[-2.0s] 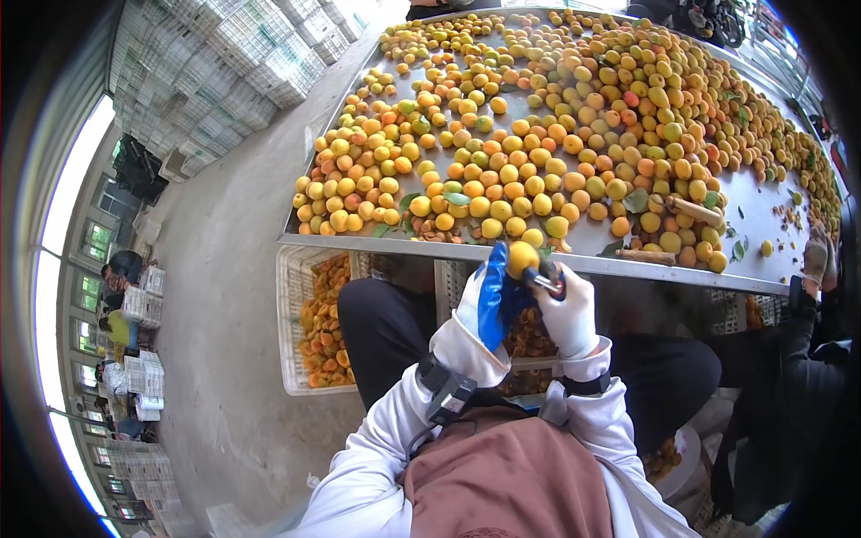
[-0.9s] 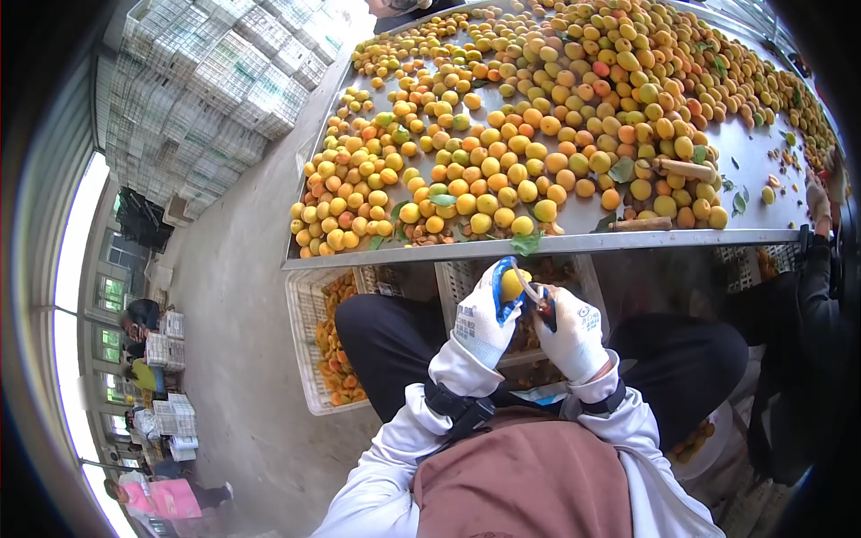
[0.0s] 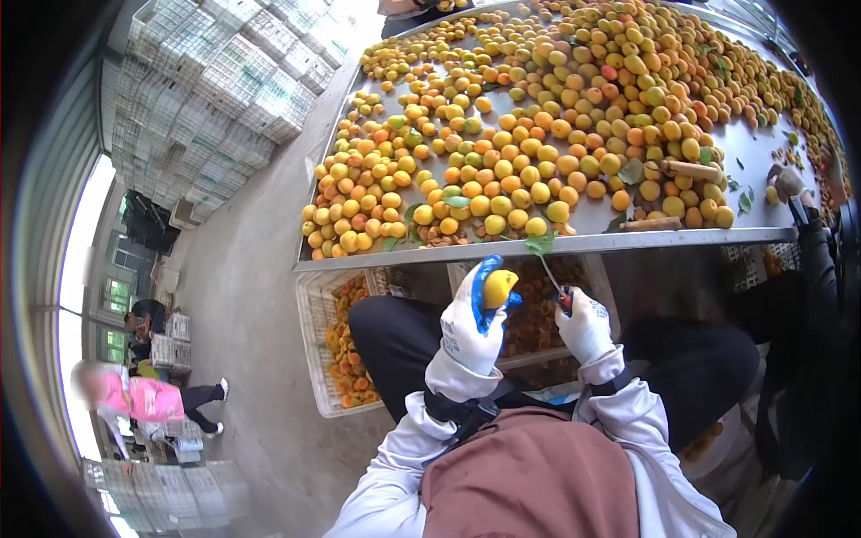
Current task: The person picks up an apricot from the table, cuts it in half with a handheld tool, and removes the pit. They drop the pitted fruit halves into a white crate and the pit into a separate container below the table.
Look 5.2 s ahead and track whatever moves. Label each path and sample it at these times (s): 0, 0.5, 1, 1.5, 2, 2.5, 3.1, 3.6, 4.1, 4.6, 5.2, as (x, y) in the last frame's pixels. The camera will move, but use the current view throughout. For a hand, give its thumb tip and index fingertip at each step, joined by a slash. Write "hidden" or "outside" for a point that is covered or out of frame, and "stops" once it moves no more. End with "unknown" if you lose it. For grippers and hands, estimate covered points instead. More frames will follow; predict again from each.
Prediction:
curved-blade knife: (558, 288) (533, 314) (543, 299) (574, 288) (595, 275) (595, 275) (567, 286) (546, 293) (555, 291) stops
yellow apricot: (499, 286) (509, 295) (507, 294) (340, 288) hidden hidden hidden hidden hidden hidden hidden
yellow apricot: hidden hidden hidden hidden hidden hidden (481, 238) (516, 260) (534, 270) (537, 271) (541, 276)
left hand: (503, 296)/(495, 263) (514, 311)/(505, 269) (506, 307)/(502, 272) (356, 295)/(332, 272) (458, 223)/(456, 197) (483, 204)/(485, 195) (480, 253)/(482, 214) (521, 280)/(516, 236) (540, 293)/(514, 218) (540, 287)/(549, 268) (554, 283)/(546, 271)
right hand: (557, 305)/(564, 297) (533, 326)/(533, 309) (546, 313)/(551, 303) (559, 300)/(562, 297) (574, 283)/(566, 286) (579, 285)/(574, 285) (548, 303)/(540, 301) (534, 310)/(534, 306) (542, 308)/(543, 304) (543, 310)/(541, 298) (545, 310)/(540, 305)

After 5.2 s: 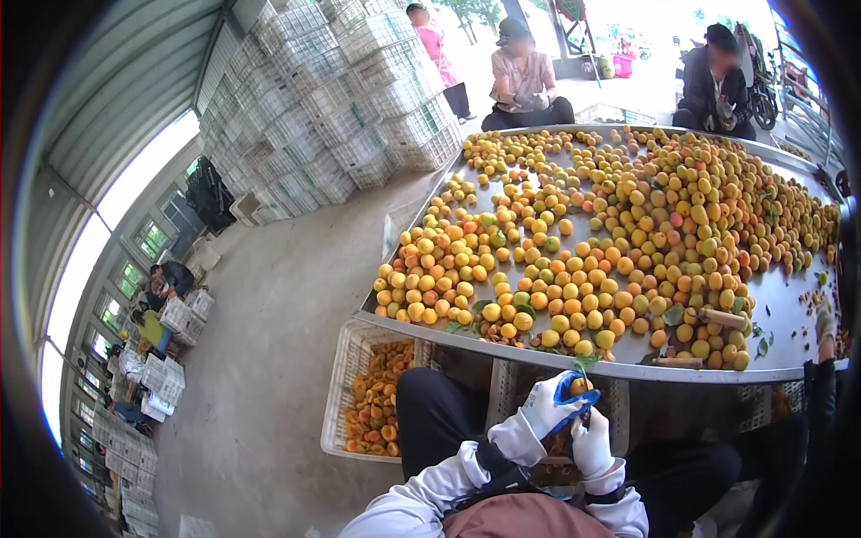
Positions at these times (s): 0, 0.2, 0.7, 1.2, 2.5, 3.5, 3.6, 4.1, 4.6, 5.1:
curved-blade knife: (587, 403) (586, 402) (583, 402) (586, 407) (596, 403) (599, 400) (597, 399) (622, 394) (626, 389) (628, 390)
yellow apricot: (580, 389) (579, 389) (581, 394) (579, 378) (596, 371) (593, 385) (593, 387) (578, 377) (590, 393) (586, 391)
left hand: (589, 396)/(585, 386) (588, 395)/(589, 388) (572, 387)/(587, 382) (583, 395)/(582, 342) (593, 367)/(606, 365) (601, 394)/(603, 381) (601, 394)/(604, 384) (576, 374)/(588, 372) (589, 410)/(599, 392) (587, 394)/(595, 395)
right hand: (575, 416)/(572, 412) (568, 416)/(559, 419) (566, 415)/(560, 415) (571, 419)/(569, 412) (581, 413)/(584, 406) (581, 413)/(574, 415) (579, 411)/(570, 414) (595, 403)/(598, 401) (602, 397)/(605, 390) (608, 396)/(600, 393)

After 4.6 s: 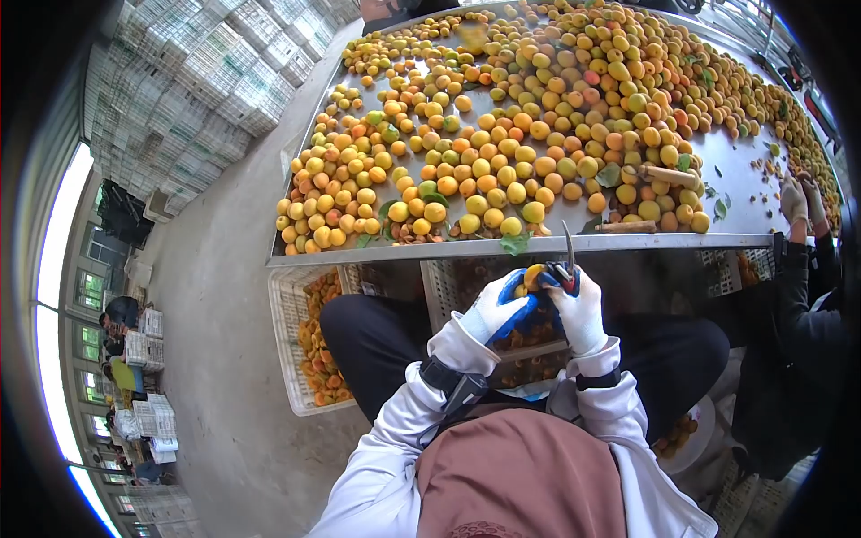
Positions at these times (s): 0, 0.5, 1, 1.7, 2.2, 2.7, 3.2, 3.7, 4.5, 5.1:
curved-blade knife: (572, 266) (575, 267) (581, 262) (621, 267) (621, 278) (603, 270) (573, 276) (541, 273) (556, 278) (580, 273)
yellow apricot: (530, 278) (523, 278) (276, 318) (503, 297) (542, 316) (537, 321) hidden hidden hidden hidden
left hand: (534, 298)/(541, 275) (525, 281)/(536, 280) (253, 313)/(266, 286) (484, 273)/(519, 275) (535, 284)/(549, 301) (540, 316)/(537, 304) (501, 272)/(519, 285) (487, 270)/(502, 270) (485, 161)/(485, 133) (514, 144)/(513, 117)
right hand: (545, 281)/(547, 271) (552, 278)/(543, 276) (561, 268)/(557, 282) (620, 257)/(599, 243) (600, 266)/(582, 260) (584, 260)/(569, 261) (546, 274)/(539, 275) (517, 289)/(520, 276) (548, 295)/(551, 273) (569, 286)/(574, 271)

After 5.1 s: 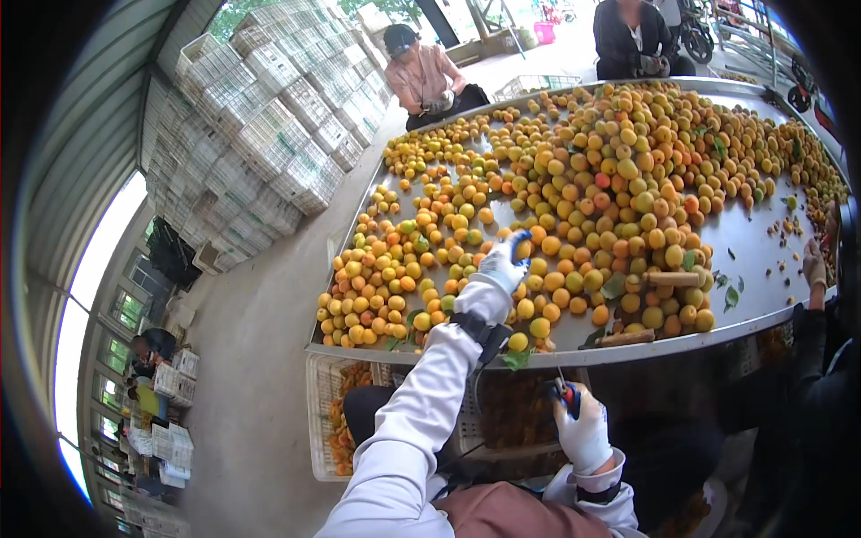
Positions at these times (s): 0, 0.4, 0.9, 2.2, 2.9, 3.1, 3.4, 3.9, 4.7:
curved-blade knife: (565, 390) (542, 392) (528, 400) (546, 388) (540, 383) (534, 386) (538, 391) (539, 395) (534, 401)
orange-yellow apricot: (522, 249) (508, 335) (497, 360) (537, 367) (535, 369) (529, 372) (520, 366) (520, 365) (516, 380)
left hand: (524, 262)/(523, 236) (490, 338)/(506, 313) (491, 370)/(503, 342) (541, 372)/(545, 357) (533, 363)/(541, 366) (524, 367)/(535, 370) (521, 375)/(528, 349) (524, 383)/(514, 335) (529, 395)/(527, 371)
right hand: (554, 401)/(560, 388) (531, 407)/(534, 394) (516, 414)/(517, 405) (529, 401)/(527, 400) (533, 396)/(521, 395) (531, 396)/(517, 403) (522, 403)/(514, 402) (521, 404)/(513, 407) (517, 414)/(512, 411)

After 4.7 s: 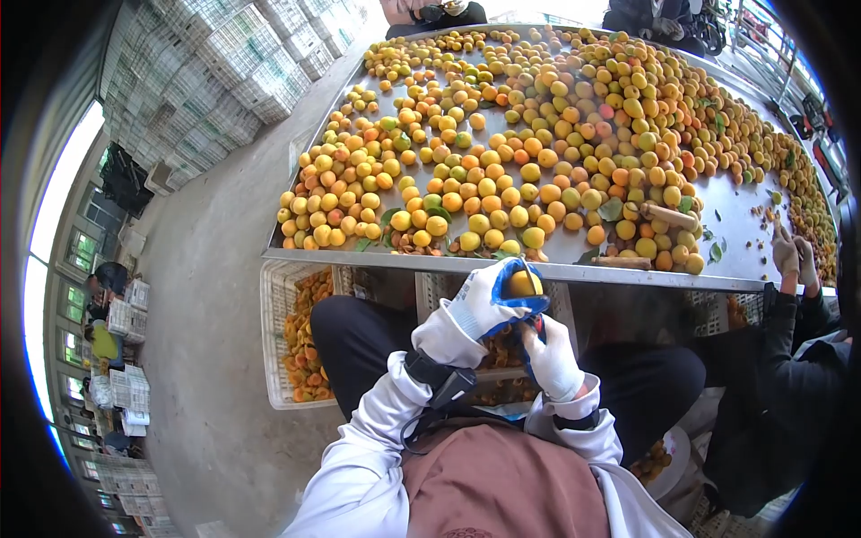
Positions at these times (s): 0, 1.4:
curved-blade knife: (538, 312) (561, 289)
orange-yellow apricot: (523, 285) (527, 304)
left hand: (538, 303)/(534, 277) (518, 324)/(527, 313)
right hand: (520, 325)/(511, 323) (543, 296)/(529, 303)

